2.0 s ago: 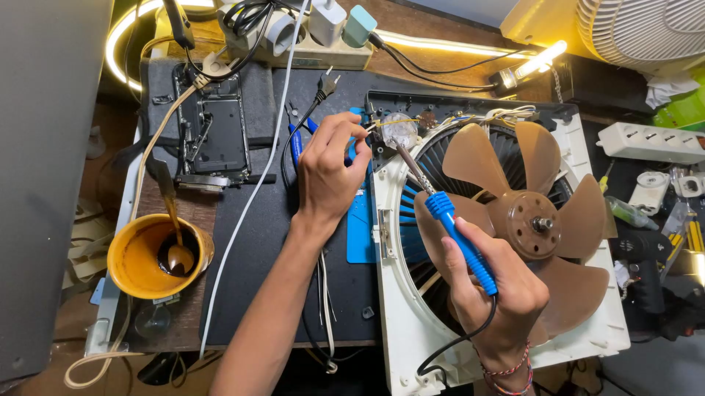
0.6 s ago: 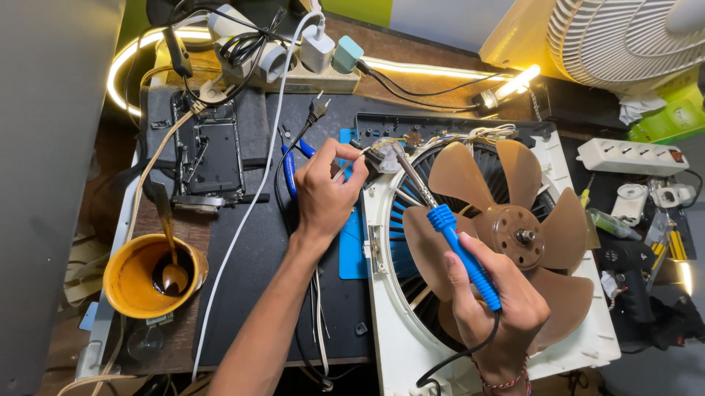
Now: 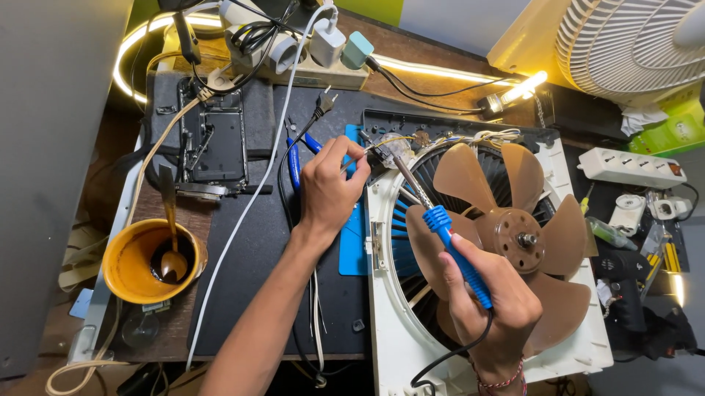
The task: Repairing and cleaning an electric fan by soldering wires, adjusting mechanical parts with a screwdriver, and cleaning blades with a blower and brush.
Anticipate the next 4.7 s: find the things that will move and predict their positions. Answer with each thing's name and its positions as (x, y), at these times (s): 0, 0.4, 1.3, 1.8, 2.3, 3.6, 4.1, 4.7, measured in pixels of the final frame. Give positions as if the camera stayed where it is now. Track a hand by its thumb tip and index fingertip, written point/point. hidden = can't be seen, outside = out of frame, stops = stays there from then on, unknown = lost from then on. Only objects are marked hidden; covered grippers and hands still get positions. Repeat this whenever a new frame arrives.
blue soldering iron: (437, 219) (431, 218) (454, 209) (475, 213) (453, 219) (447, 216) (445, 220) (442, 223)
right hand: (445, 254)/(456, 240) (442, 254)/(449, 240) (475, 243)/(481, 227) (507, 240)/(506, 226) (481, 252)/(481, 223) (474, 250)/(473, 222) (470, 255)/(470, 228) (464, 260)/(462, 234)

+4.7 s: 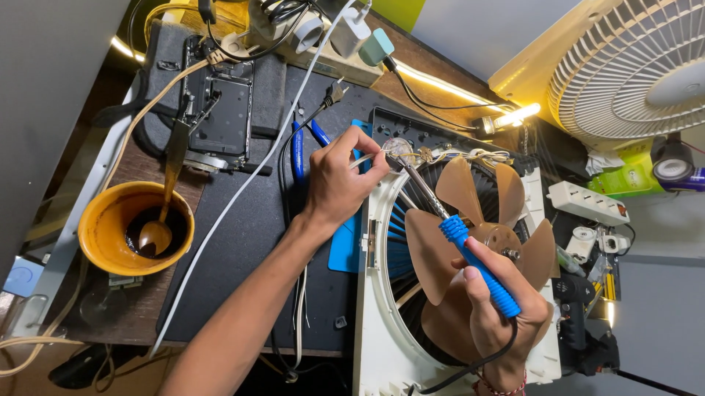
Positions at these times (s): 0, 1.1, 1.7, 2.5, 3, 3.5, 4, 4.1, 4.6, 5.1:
blue soldering iron: (454, 229) (457, 227) (455, 225) (473, 222) (472, 220) (465, 223) (458, 225) stops
right hand: (473, 267)/(472, 241) (477, 264)/(478, 239) (474, 264)/(475, 237) (499, 260)/(492, 238) (505, 255)/(497, 235) (494, 260)/(483, 245) (487, 256)/(480, 238) (488, 255)/(481, 238) (482, 258)/(478, 239) (482, 260)/(478, 241)

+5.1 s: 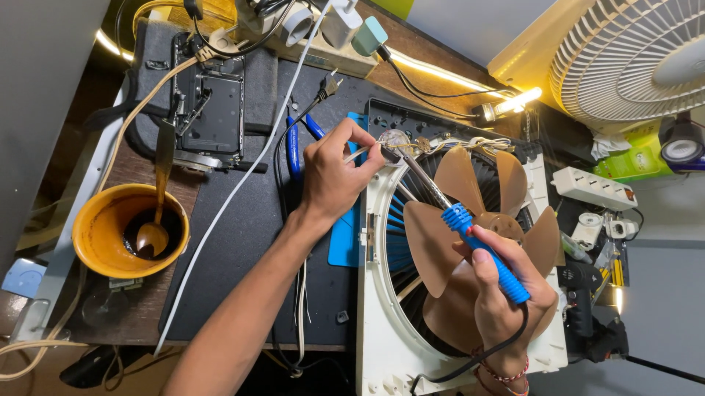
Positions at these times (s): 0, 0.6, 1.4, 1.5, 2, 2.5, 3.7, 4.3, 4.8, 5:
right hand: (481, 251)/(476, 232) (480, 244)/(483, 226) (483, 233)/(480, 225) (485, 234)/(482, 228) (484, 235)/(483, 229) (473, 238)/(476, 228) (466, 253)/(466, 242) (464, 257)/(463, 243) (466, 251)/(465, 239) (465, 250)/(466, 237)

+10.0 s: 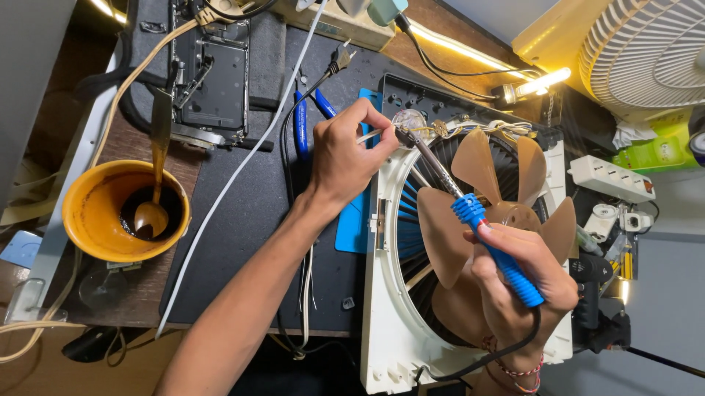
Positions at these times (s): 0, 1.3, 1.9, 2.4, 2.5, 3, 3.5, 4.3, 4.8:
blue soldering iron: (468, 209) (486, 206) (476, 205) (473, 208) (474, 210) (481, 209) (479, 210) (469, 215) (466, 219)
right hand: (480, 250)/(484, 230) (506, 236)/(509, 222) (497, 240)/(499, 223) (493, 240)/(497, 227) (498, 244)/(498, 228) (502, 245)/(503, 231) (500, 246)/(503, 230) (482, 250)/(485, 239) (482, 256)/(478, 245)

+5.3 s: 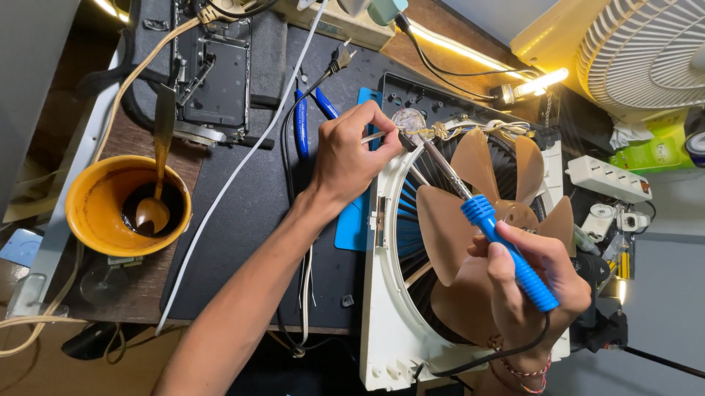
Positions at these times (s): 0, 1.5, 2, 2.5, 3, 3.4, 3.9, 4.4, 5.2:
right hand: (499, 246)/(502, 229) (507, 239)/(505, 228) stops

